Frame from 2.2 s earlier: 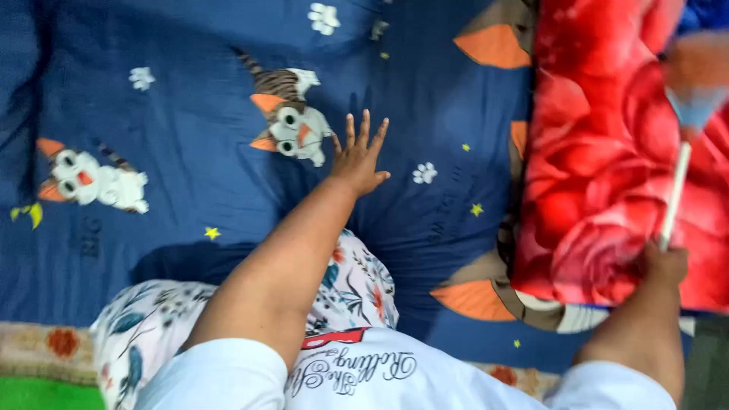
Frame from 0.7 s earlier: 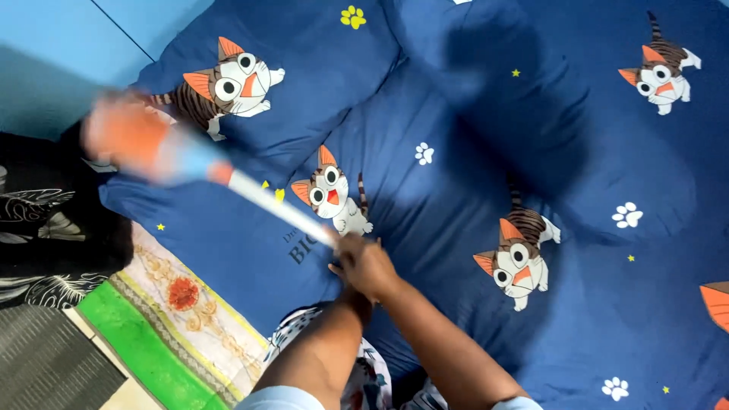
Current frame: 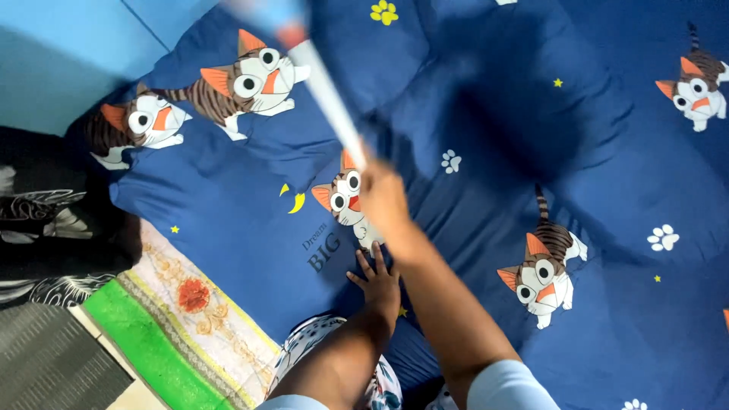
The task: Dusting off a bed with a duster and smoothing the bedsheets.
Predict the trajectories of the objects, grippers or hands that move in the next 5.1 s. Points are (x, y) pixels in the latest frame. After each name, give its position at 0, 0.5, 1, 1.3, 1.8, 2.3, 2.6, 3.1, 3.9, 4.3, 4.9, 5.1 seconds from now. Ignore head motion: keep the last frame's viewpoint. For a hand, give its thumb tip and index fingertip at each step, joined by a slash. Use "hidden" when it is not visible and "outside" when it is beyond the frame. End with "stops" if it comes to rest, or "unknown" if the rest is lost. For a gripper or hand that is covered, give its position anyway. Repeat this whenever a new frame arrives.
orange and blue feather duster with white handle: (298, 48) (206, 155) (446, 191) (374, 284) (515, 312) (526, 341) (434, 310) (481, 260) (278, 301) (446, 241) (562, 330) outside
left hand: (390, 277)/(384, 255) (399, 284)/(397, 253) (382, 267)/(374, 234) (379, 266)/(364, 257) (463, 324)/(438, 293) outside/(483, 364) (471, 383)/(466, 340) (384, 348)/(377, 307) (311, 317)/(306, 285) (447, 320)/(434, 287) (495, 373)/(487, 341) (536, 381)/(525, 346)
right hand: (363, 178)/(361, 160) (299, 243)/(287, 217) (450, 315)/(457, 291) (444, 388)/(439, 356) outside outside outside/(469, 403) (487, 358)/(488, 340) (379, 409)/(378, 381) (438, 353)/(426, 351) (488, 399)/(481, 400) outside

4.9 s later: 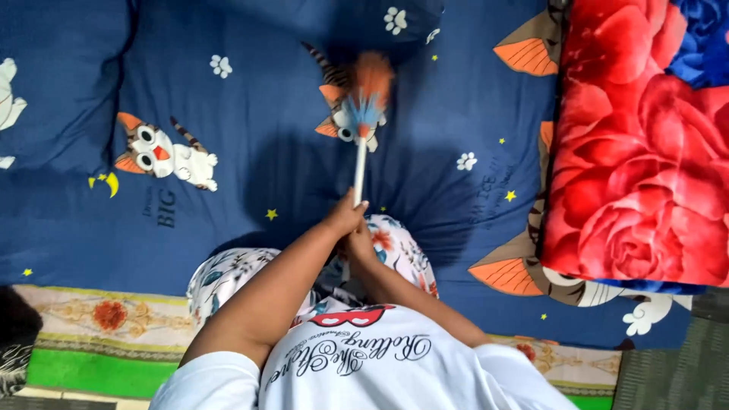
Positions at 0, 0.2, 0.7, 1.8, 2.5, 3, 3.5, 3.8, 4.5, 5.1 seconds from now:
orange and blue feather duster with white handle: (363, 133) (457, 139) (508, 52) outside outside (466, 92) (468, 157) (453, 163) (473, 273) (548, 348)
left hand: (363, 202)/(350, 186) (386, 186)/(371, 168) (366, 44)/(310, 2) (378, 4)/outside (379, 15)/outside (389, 21)/outside (398, 146)/(401, 128) (365, 172)/(365, 186) (354, 199)/(368, 166) (341, 205)/(368, 170)
right hand: (346, 219)/(344, 224) (388, 212)/(392, 215) (423, 138)/(428, 139) (427, 54)/(438, 57) (417, 46)/(419, 56) (392, 114)/(384, 119) (387, 165)/(373, 167) (378, 180)/(361, 180) (409, 281)/(396, 276) (481, 327)/(464, 321)

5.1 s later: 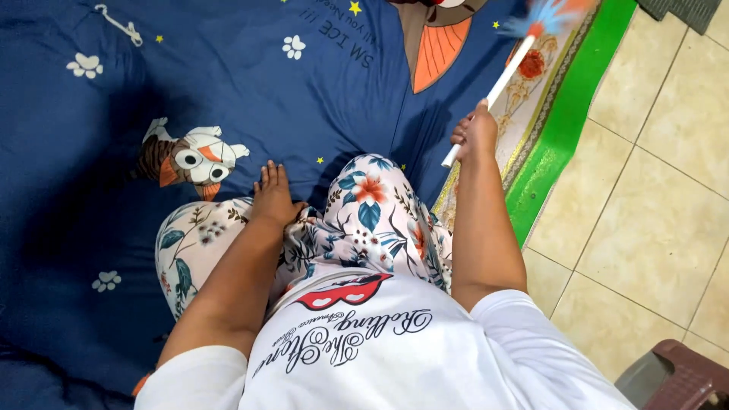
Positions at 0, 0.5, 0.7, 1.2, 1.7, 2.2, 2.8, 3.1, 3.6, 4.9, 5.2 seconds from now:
orange and blue feather duster with white handle: (533, 34) (532, 4) outside outside (521, 56) (265, 55) (377, 87) (454, 83) (269, 56) outside (157, 57)
left hand: (306, 205)/(278, 164) (305, 209)/(281, 164) (304, 212)/(279, 167) (304, 218)/(280, 175) (307, 206)/(283, 167) (301, 201)/(285, 164) (313, 195)/(286, 163) (315, 191)/(291, 165) (207, 154)/(224, 161) (215, 157)/(156, 154) (191, 161)/(191, 144)
right hand: (484, 102)/(471, 118) (501, 57)/(485, 77) (483, 49)/(475, 70) (515, 10)/(506, 21) (452, 93)/(442, 98) (278, 149)/(283, 155) (352, 174)/(353, 181) (388, 162)/(385, 171) (293, 182)/(296, 172) (72, 21)/(59, 7) (213, 182)/(219, 178)

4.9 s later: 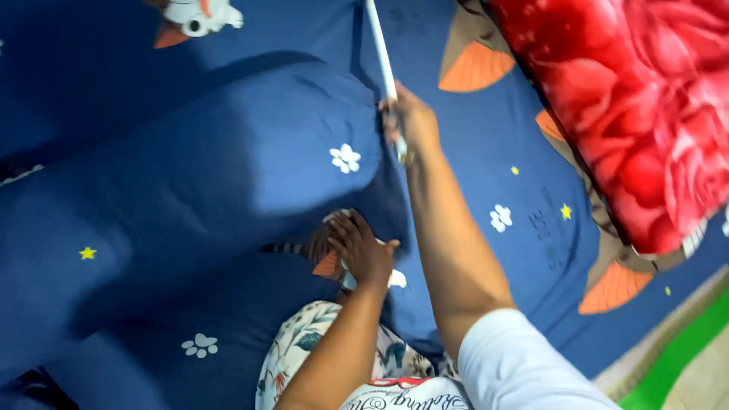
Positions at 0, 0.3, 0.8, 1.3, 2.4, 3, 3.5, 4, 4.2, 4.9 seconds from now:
orange and blue feather duster with white handle: (376, 28) (428, 157) (579, 318) (609, 352) (717, 329) (488, 121) (150, 41) outside outside (165, 7)
left hand: (397, 243)/(351, 212) (388, 245)/(394, 227) (487, 358)/(501, 338) outside/(561, 407) (462, 340)/(456, 301) (371, 229)/(319, 162) (281, 195)/(208, 116) (279, 186)/(217, 117) (265, 174)/(220, 120) (252, 160)/(230, 126)
right hand: (393, 101)/(385, 81) (400, 276)/(401, 271) (494, 376)/(495, 365) outside (588, 386)/(587, 379) (494, 267)/(501, 253) (313, 120)/(306, 97) (196, 29)/(199, 10) (171, 49)/(159, 28) (322, 111)/(314, 97)

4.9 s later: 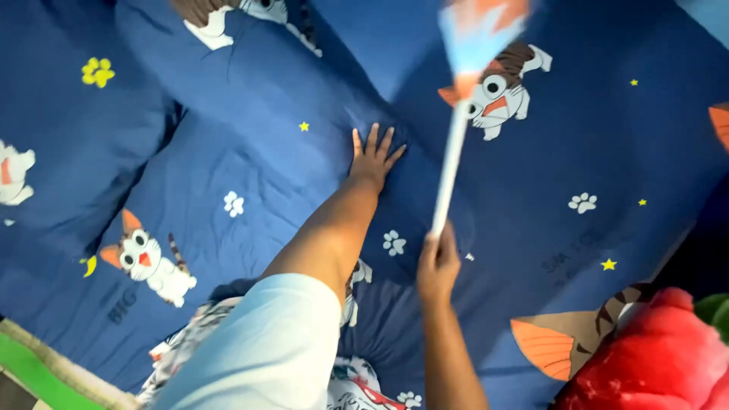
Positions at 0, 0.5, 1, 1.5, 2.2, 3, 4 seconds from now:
orange and blue feather duster with white handle: (464, 91) (299, 236) (212, 296) (142, 356) (83, 367) (63, 360) outside
left hand: (383, 173)/(403, 145) (341, 239)/(346, 210) (237, 320)/(231, 299) (193, 405)/(185, 370) outside/(154, 388) outside/(145, 400) (109, 384)/(93, 368)
right hand: (433, 234)/(445, 220) (361, 335)/(366, 314) (282, 375)/(286, 357) outside/(231, 394) outside/(165, 393) outside/(173, 400) outside

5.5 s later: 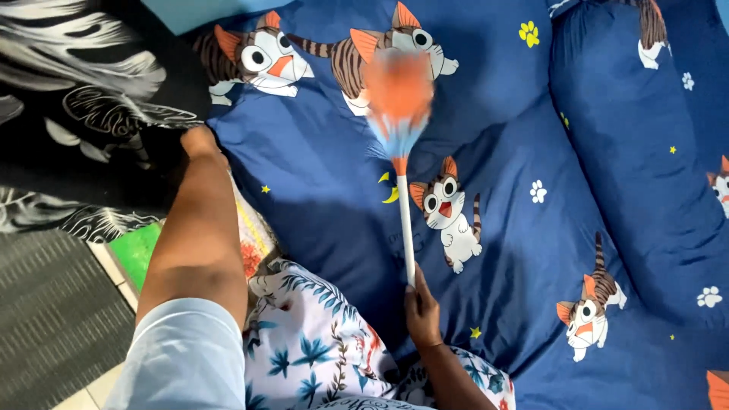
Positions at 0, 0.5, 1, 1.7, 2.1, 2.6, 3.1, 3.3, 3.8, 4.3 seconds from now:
orange and blue feather duster with white handle: (400, 167) (399, 168) (327, 149) (259, 158) (295, 166) (303, 165) (307, 174) (308, 175) (309, 177) (336, 176)
left hand: (207, 126)/(205, 128) (220, 144)/(221, 143) (204, 126)/(212, 126) (199, 120)/(222, 121) (198, 122)/(225, 120) (200, 98)/(204, 113) (195, 85)/(191, 94) (189, 130)/(180, 133) (143, 132)/(129, 124) (301, 141)/(271, 106)
right hand: (409, 289)/(416, 264) (404, 285)/(412, 262) (364, 271)/(368, 244) (331, 267)/(328, 241) (348, 286)/(350, 259) (349, 281)/(353, 256) (352, 287)/(353, 264) (350, 283)/(351, 260) (355, 286)/(355, 264) (374, 298)/(379, 271)

